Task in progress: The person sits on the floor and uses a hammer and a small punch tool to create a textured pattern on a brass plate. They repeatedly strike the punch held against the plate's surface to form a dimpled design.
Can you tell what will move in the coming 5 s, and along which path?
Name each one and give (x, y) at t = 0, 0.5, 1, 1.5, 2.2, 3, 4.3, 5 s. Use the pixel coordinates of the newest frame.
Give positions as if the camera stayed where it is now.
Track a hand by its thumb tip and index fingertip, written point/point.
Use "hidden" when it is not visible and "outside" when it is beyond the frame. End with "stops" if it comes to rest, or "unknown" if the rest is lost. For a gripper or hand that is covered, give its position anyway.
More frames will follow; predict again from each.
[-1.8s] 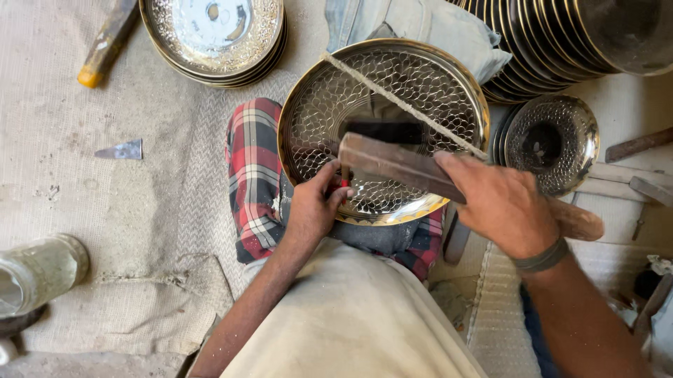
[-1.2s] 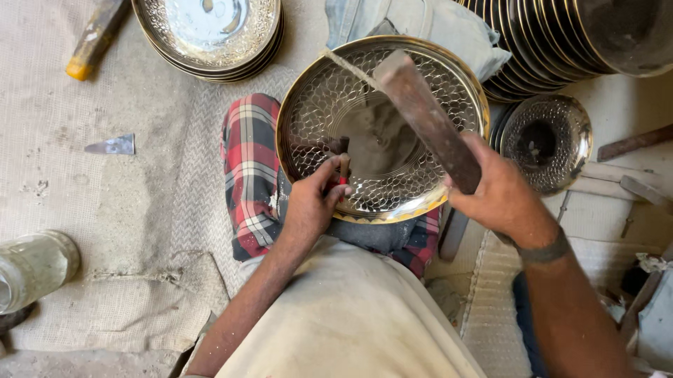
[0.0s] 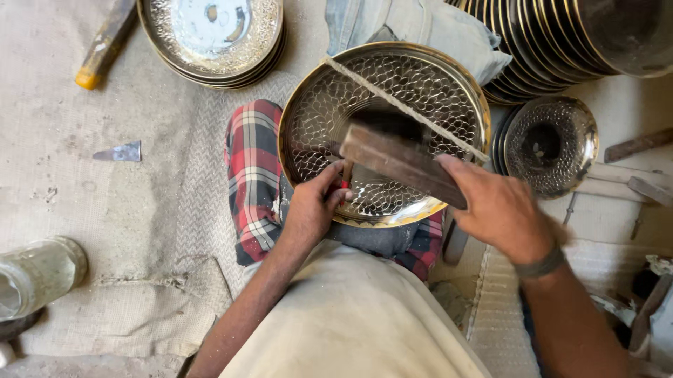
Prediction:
dark wooden mallet bar: (442, 184) (441, 177) (464, 222) (478, 193) (462, 195) (463, 187) (513, 192) (454, 195)
small punch with red band: (345, 180) (324, 174) (366, 170) (378, 168) (379, 169) (381, 171) (380, 174) (377, 176)
left hand: (349, 191)/(341, 161) (334, 176)/(329, 153) (372, 184)/(380, 155) (374, 183)/(388, 153) (374, 181)/(391, 149) (375, 183)/(395, 154) (374, 186)/(398, 159) (369, 186)/(391, 161)
right hand: (451, 199)/(441, 153) (450, 214)/(461, 159) (446, 244)/(471, 215) (463, 218)/(484, 181) (471, 229)/(484, 191) (464, 225)/(481, 189) (466, 219)/(498, 194) (462, 228)/(473, 192)

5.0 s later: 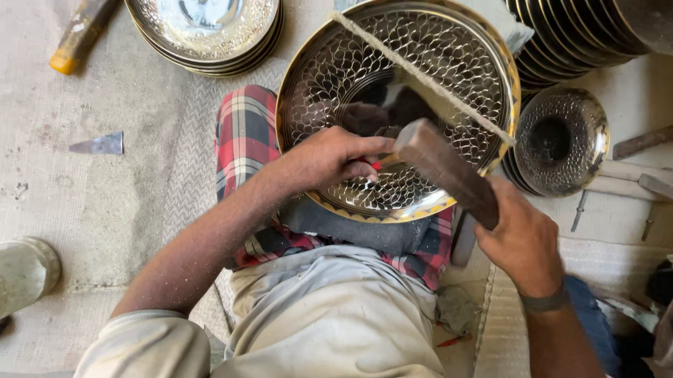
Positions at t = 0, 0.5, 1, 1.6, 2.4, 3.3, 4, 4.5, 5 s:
dark wooden mallet bar: (465, 187) (497, 183) (468, 200) (490, 195) (475, 202) (484, 211) (507, 168) (526, 145) (509, 167)
small punch with red band: (381, 164) (381, 164) (379, 165) (382, 168) (382, 169) (389, 152) (394, 157) stops
left hand: (372, 176)/(396, 147) (375, 179)/(399, 148) (374, 179)/(400, 149) (376, 185)/(402, 153) (375, 185)/(402, 156) (394, 168)/(396, 133) stops
right hand: (474, 223)/(487, 183) (467, 218)/(490, 186) (466, 235)/(487, 195) (466, 227)/(483, 194) (461, 229)/(478, 198) (456, 243)/(483, 214) (497, 201)/(527, 147) (520, 193)/(547, 130) (531, 203)/(535, 151)

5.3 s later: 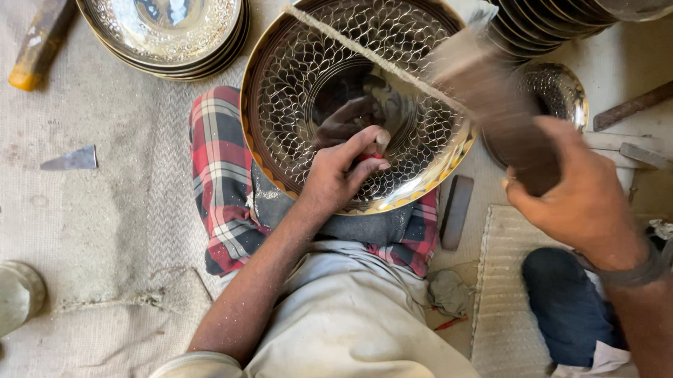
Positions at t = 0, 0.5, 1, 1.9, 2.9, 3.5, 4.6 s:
dark wooden mallet bar: (512, 131) (530, 132) (549, 128) (500, 167) (541, 140) (561, 132) (484, 177)
right hand: (510, 184)/(533, 125) (504, 187)/(526, 136) (504, 187)/(534, 136) (507, 207)/(529, 148) (500, 195)/(527, 155) (498, 193)/(522, 159) (500, 204)/(508, 157)

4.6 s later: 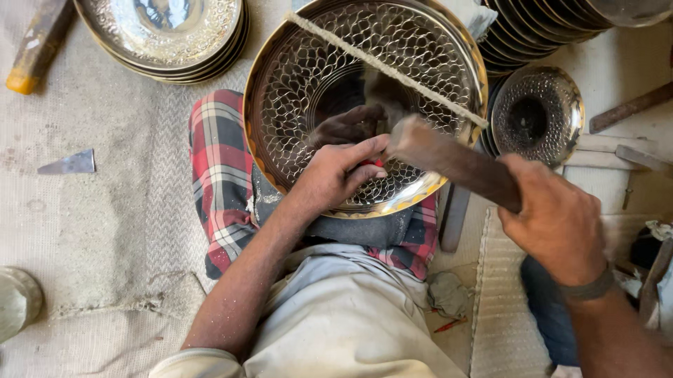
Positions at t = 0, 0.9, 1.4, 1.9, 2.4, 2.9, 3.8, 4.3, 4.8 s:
dark wooden mallet bar: (482, 176) (479, 207) (469, 218) (515, 230) (496, 218) (522, 207) (503, 203) (483, 204) (531, 203)
small punch with red band: (380, 161) (391, 168) (405, 181) (409, 186) (413, 166) (411, 179) stops
left hand: (382, 175)/(389, 137) (393, 185)/(402, 142) (399, 199)/(426, 160) (400, 198)/(433, 169) (406, 182)/(428, 147) (406, 196)/(430, 160) (402, 195)/(430, 160) (404, 193)/(436, 162) (402, 193)/(435, 161)
right hand: (497, 204)/(505, 157) (458, 239)/(484, 208) (456, 245)/(480, 217) (468, 243)/(493, 222) (461, 252)/(484, 234) (479, 234)/(495, 218) (484, 238)/(503, 205) (481, 239)/(503, 204) (488, 229)/(509, 214)

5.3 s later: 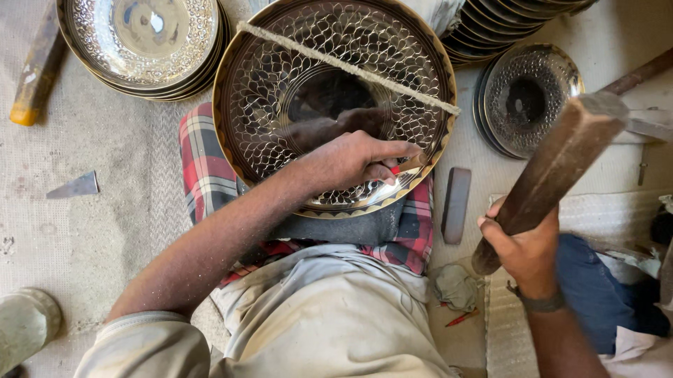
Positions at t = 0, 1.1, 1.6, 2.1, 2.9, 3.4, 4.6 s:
dark wooden mallet bar: (543, 184) (481, 182) (480, 179) (486, 178) (515, 178) (503, 184) (528, 186)
left hand: (391, 182)/(422, 147) (388, 179)/(404, 139) (389, 176)/(406, 137) stops
right hand: (485, 216)/(512, 201) (496, 215)/(504, 168) (499, 215)/(505, 171) (498, 217)/(513, 170) (498, 218)/(526, 179) (493, 220)/(520, 180) (479, 224)/(495, 204)

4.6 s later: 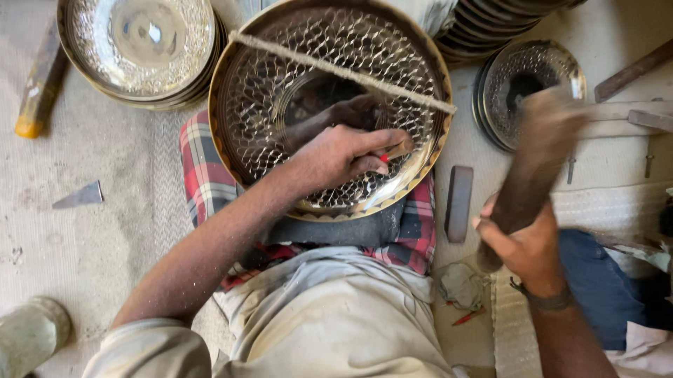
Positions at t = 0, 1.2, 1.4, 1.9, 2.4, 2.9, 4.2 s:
dark wooden mallet bar: (528, 181) (471, 183) (468, 182) (546, 170) (470, 174) (492, 149) (497, 152)
small punch with red band: (388, 155) (389, 158) (390, 156) (391, 153) (364, 143) stops
left hand: (386, 171)/(406, 132) (386, 171)/(408, 137) (384, 169)/(405, 137) (389, 168)/(412, 132) (374, 157)/(368, 124) (374, 158)/(370, 118) (373, 156)/(368, 115)
right hand: (480, 221)/(495, 200) (484, 219)/(496, 181) (472, 217)/(492, 175) (476, 205)/(508, 173) (460, 209)/(486, 170) (506, 165)/(497, 122) (528, 182)/(522, 130)

